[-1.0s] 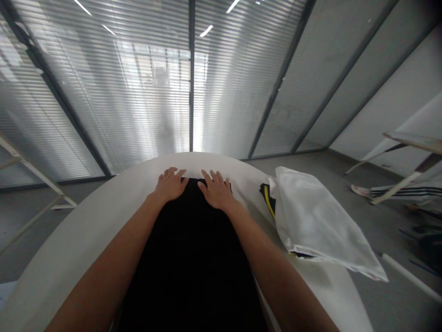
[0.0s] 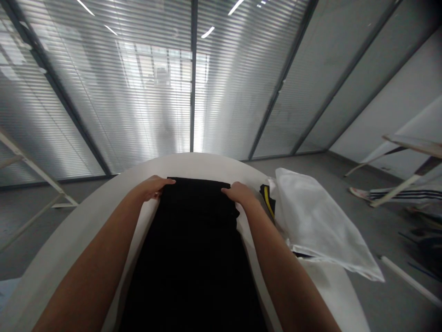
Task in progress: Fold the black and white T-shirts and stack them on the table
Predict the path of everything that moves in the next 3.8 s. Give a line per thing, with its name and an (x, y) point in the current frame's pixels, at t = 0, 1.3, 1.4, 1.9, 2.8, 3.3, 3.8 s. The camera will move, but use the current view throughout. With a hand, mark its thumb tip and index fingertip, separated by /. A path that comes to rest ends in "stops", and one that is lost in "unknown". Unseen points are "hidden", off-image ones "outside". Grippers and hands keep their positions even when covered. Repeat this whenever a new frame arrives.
left hand: (176, 181)/(170, 185) (168, 170)/(165, 163) (166, 170)/(161, 163) (159, 176)/(157, 165) (179, 176)/(179, 177) (184, 181)/(176, 186) (169, 172)/(167, 179)
right hand: (223, 189)/(230, 189) (231, 166)/(234, 164) (233, 167)/(232, 163) (233, 178)/(228, 175) (207, 181)/(209, 174) (207, 186)/(214, 185) (221, 179)/(224, 182)

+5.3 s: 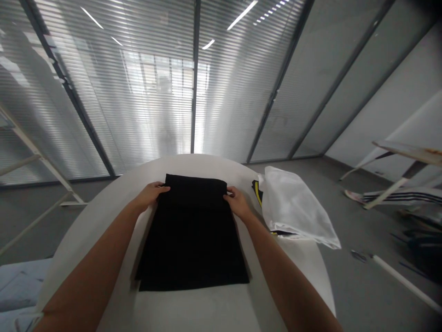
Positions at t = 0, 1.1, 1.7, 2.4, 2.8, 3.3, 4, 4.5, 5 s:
black T-shirt: (194, 233) (196, 233) (197, 233) (196, 233) (196, 234) (195, 223) stops
left hand: (172, 188)/(171, 187) (171, 188)/(171, 186) (172, 188)/(171, 186) (172, 190)/(172, 185) (170, 195)/(171, 183) (166, 192)/(171, 180) (157, 202)/(154, 203) (188, 214)/(189, 199) (177, 212)/(176, 198)

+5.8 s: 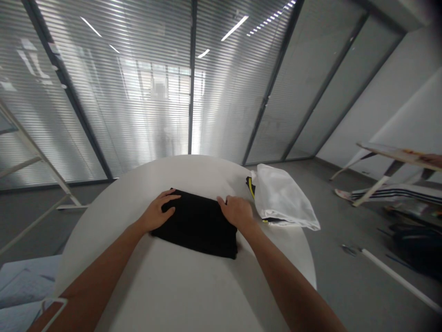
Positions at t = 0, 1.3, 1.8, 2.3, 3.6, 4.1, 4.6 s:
black T-shirt: (196, 223) (204, 238) (283, 155) hidden (287, 190) stops
left hand: (175, 206)/(180, 196) (176, 202)/(181, 193) (170, 206)/(172, 199) (170, 205)/(172, 198) (184, 225)/(182, 208) unknown
right hand: (218, 198)/(226, 203) (207, 211)/(209, 208) (300, 140)/(298, 143) unknown

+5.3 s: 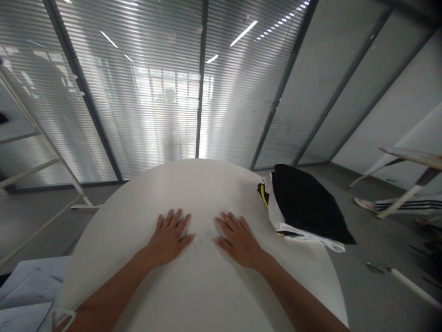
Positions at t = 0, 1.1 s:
right hand: (217, 240)/(216, 219) (280, 206)/(298, 194)

